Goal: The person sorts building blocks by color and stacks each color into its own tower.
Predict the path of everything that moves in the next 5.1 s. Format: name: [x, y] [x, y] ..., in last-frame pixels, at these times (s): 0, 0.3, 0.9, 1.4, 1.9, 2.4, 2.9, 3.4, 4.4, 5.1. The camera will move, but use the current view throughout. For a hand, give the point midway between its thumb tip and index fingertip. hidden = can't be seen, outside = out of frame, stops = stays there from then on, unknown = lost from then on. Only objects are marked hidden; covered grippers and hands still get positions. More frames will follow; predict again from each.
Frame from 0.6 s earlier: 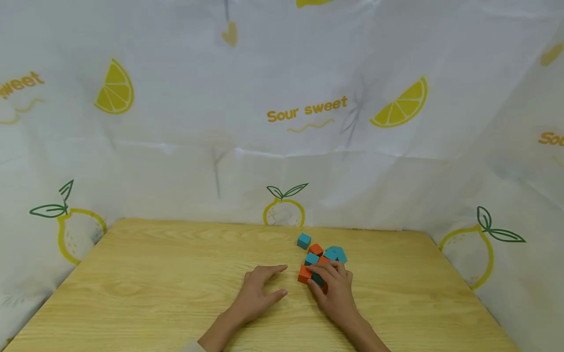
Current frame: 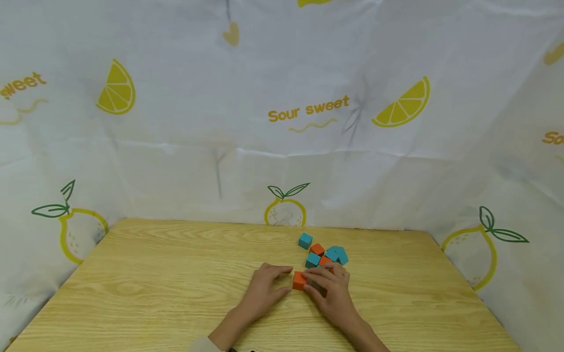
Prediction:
orange cube block: [299, 281] [296, 283] [278, 289] [258, 291] stops
left hand: [299, 280] [301, 283] [283, 290] [262, 293] stops
right hand: [309, 282] [305, 286] [287, 293] [268, 293] [266, 292] [267, 292] [286, 291] [326, 290] [336, 287] [337, 283]

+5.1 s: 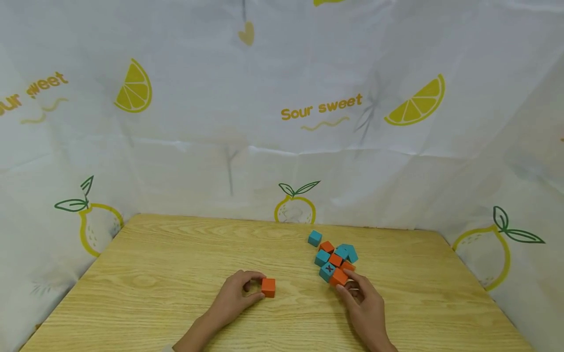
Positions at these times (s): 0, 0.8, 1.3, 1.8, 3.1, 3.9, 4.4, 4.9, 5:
orange cube block: [338, 279] [309, 279] [290, 280] [283, 281] stops
right hand: [347, 280] [318, 279] [298, 281] [290, 281] [289, 284] [288, 285] [291, 281] [320, 268] [325, 266]

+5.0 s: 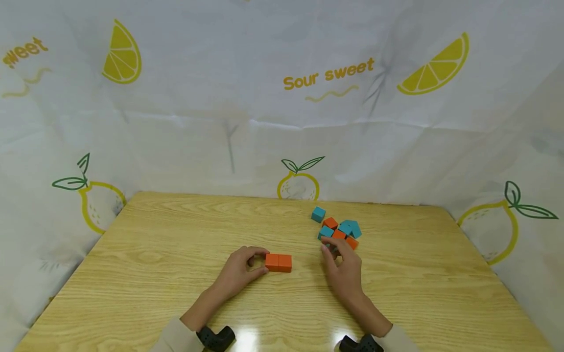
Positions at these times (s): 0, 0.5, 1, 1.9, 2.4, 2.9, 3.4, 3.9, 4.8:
orange cube block: [339, 235] [338, 235] [337, 236] [336, 239] [337, 239] [338, 235] [322, 240] [306, 243] [277, 253]
right hand: [329, 245] [351, 237] [347, 239] [344, 241] [344, 240] [347, 237] [330, 240] [314, 243] [284, 253]

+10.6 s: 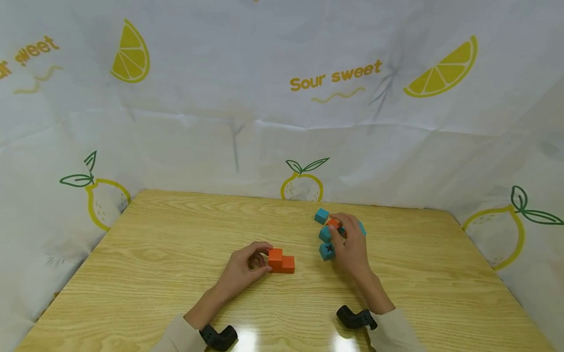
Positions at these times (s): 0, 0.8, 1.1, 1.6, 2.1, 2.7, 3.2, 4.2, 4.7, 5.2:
orange cube block: [332, 223] [332, 224] [330, 222] [336, 231] [337, 234] [337, 229] [333, 228] [311, 237] [297, 248] [290, 255]
right hand: [337, 223] [342, 227] [340, 228] [341, 233] [342, 235] [343, 231] [339, 230] [316, 238] [301, 250] [294, 255]

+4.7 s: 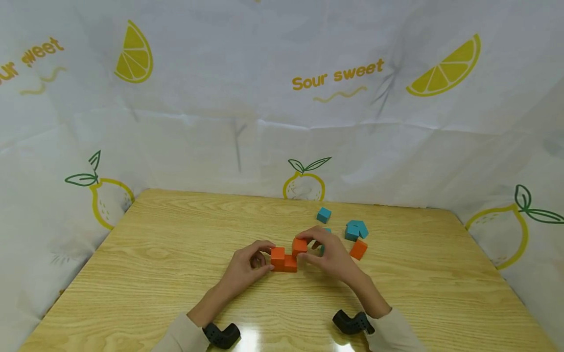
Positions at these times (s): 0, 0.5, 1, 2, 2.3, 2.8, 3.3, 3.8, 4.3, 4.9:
orange cube block: [299, 247] [292, 254] stops
right hand: [303, 249] [296, 254] [295, 255] [323, 241] [350, 240] [372, 243] [372, 249] [369, 250] [367, 253] [366, 255]

